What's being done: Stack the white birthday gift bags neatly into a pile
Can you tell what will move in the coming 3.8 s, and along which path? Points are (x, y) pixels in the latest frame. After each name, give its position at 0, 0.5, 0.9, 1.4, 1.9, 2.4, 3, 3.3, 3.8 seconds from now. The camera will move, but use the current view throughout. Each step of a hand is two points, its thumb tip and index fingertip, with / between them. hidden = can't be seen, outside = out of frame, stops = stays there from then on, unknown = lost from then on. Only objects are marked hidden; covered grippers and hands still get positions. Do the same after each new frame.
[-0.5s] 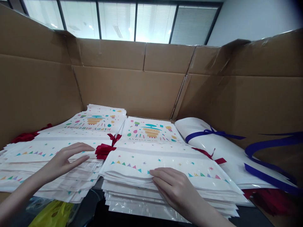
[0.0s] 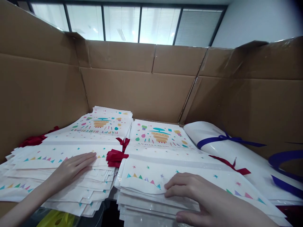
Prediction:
white birthday gift bag with red ribbon: (86, 139) (83, 139) (83, 132) (82, 138) (137, 146) (172, 160) (178, 160) (181, 160) (175, 159)
left hand: (87, 167)/(96, 158) (85, 162)/(87, 163) (71, 141)/(71, 140) (86, 158)/(92, 161) (117, 201)/(125, 177) (164, 198)/(169, 190) (170, 188)/(165, 192) (180, 187)/(169, 188) (167, 185)/(163, 187)
right hand: (176, 214)/(166, 197) (144, 178)/(140, 183) (122, 140)/(123, 148) (122, 124)/(117, 130) (171, 133)/(171, 135) (215, 160)/(211, 159) (239, 172)/(237, 153) (202, 208)/(194, 188) (186, 195)/(184, 186)

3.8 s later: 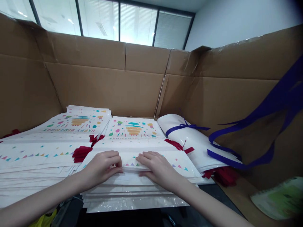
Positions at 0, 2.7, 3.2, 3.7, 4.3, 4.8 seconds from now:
right hand: (140, 173)/(139, 166) (132, 169)/(126, 171) (134, 173)/(131, 174) (133, 184)/(127, 180) (134, 180)/(130, 181) (134, 178)/(129, 179)

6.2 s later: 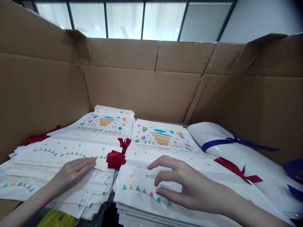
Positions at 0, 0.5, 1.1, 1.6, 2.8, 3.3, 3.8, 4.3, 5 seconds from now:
white birthday gift bag with red ribbon: (91, 136) (90, 137) (88, 134) (87, 136) (94, 135) (156, 158) (164, 161) (166, 159) (168, 160)
left hand: (86, 167)/(97, 164) (90, 155)/(90, 158) (79, 146)/(77, 149) (79, 153)/(79, 155) (71, 160)/(83, 149) (120, 192)/(132, 190) (110, 169)/(119, 161) (129, 196)/(139, 192) (140, 175)/(140, 181)
right hand: (158, 191)/(156, 193) (133, 147)/(132, 152) (117, 143)/(118, 146) (112, 141)/(112, 145) (130, 128)/(134, 131) unknown

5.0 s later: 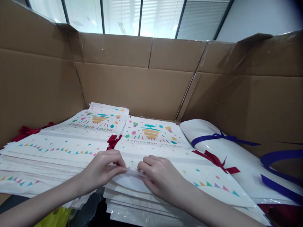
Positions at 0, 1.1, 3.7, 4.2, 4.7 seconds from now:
left hand: (124, 167)/(124, 172) (123, 180)/(133, 179) unknown
right hand: (142, 176)/(142, 176) (145, 200)/(146, 193) (148, 198)/(143, 199) (149, 195)/(146, 199) (150, 193)/(146, 198)

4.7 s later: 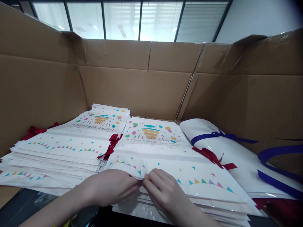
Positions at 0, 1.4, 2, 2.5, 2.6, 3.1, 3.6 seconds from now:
white birthday gift bag with red ribbon: (152, 152) (146, 149) (146, 149) hidden hidden hidden hidden
white birthday gift bag with red ribbon: (84, 134) (77, 131) (73, 131) (109, 136) (128, 141) (155, 151) (157, 151)
right hand: (148, 183)/(145, 188) (150, 160)/(150, 149) (105, 129)/(103, 140) (151, 133)/(150, 130) (169, 140)/(166, 135) (203, 158)/(201, 149) (157, 169)/(158, 177)

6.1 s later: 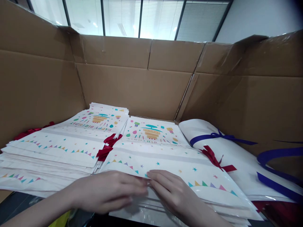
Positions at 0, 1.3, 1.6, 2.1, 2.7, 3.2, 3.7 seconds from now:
white birthday gift bag with red ribbon: (153, 152) (145, 150) (145, 150) (145, 150) (145, 150) hidden hidden
white birthday gift bag with red ribbon: (80, 134) (77, 132) (77, 132) (74, 130) (78, 136) (136, 145) (161, 153)
right hand: (157, 185)/(149, 184) (128, 161)/(130, 167) (120, 155)/(122, 161) (108, 135)/(103, 144) (121, 130)/(121, 128) (186, 145)/(182, 141) (199, 165)/(193, 149)

